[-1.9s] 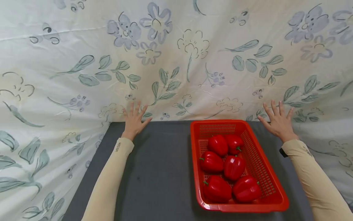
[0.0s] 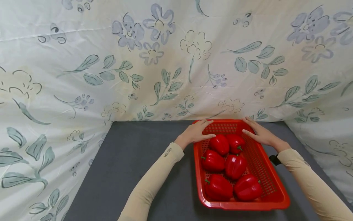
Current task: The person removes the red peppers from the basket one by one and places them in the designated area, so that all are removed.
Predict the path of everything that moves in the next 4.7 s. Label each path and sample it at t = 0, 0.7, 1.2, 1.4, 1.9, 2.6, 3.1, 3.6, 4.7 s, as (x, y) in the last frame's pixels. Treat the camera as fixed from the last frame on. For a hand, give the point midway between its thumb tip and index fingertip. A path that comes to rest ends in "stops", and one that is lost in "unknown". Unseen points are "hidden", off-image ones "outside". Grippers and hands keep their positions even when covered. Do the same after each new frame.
red bell pepper: (220, 145) (220, 145) (221, 143) (220, 142) (221, 142) (223, 140) (223, 139) (216, 135) (192, 128)
left hand: (216, 129) (221, 136) (220, 139) (219, 140) (219, 140) (220, 138) (220, 137) (213, 134) (187, 130)

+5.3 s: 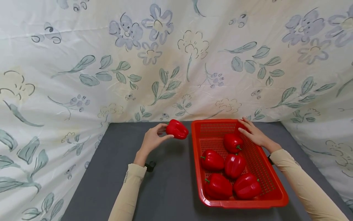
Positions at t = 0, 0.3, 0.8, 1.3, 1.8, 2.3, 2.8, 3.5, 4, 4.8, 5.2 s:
red bell pepper: (177, 130) (170, 133) (160, 137) (153, 140) (146, 143) (143, 141) (145, 141) stops
left hand: (172, 131) (165, 134) (155, 139) (147, 141) (141, 144) (138, 142) (139, 141) (140, 141) (142, 137) (157, 129) (170, 126)

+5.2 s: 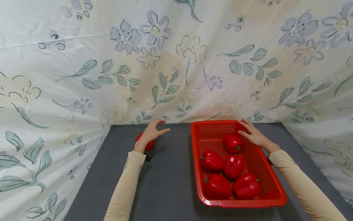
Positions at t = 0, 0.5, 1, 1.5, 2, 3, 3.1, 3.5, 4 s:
left hand: (169, 126) (185, 122) (201, 122) (217, 124) (233, 127) (239, 140) stops

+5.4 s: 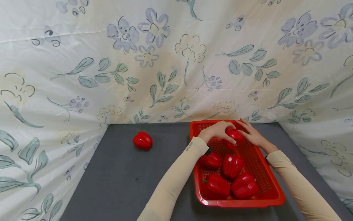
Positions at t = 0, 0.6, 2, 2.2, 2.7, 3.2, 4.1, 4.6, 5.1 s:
red bell pepper: (233, 138) (231, 136) (210, 129) (206, 129) (196, 127) (185, 127) (171, 133) (165, 136) (159, 140)
left hand: (237, 135) (235, 134) (213, 128) (210, 128) (199, 126) (188, 127) (172, 131) (166, 136) (161, 139)

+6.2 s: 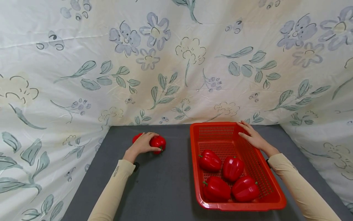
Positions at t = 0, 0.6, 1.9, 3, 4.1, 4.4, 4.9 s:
left hand: (160, 143) (165, 139) (196, 132) (218, 155) (216, 162) (217, 162) (218, 160)

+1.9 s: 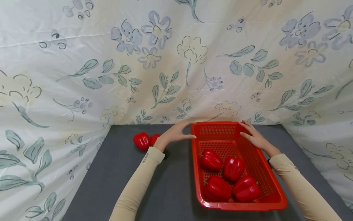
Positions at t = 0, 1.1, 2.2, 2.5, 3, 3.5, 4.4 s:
red bell pepper: (211, 161) (211, 161) (213, 162) (213, 162) (215, 160) (216, 158) (213, 146)
left hand: (198, 130) (220, 153) (218, 161) (218, 160) (219, 159) (219, 156) (215, 146)

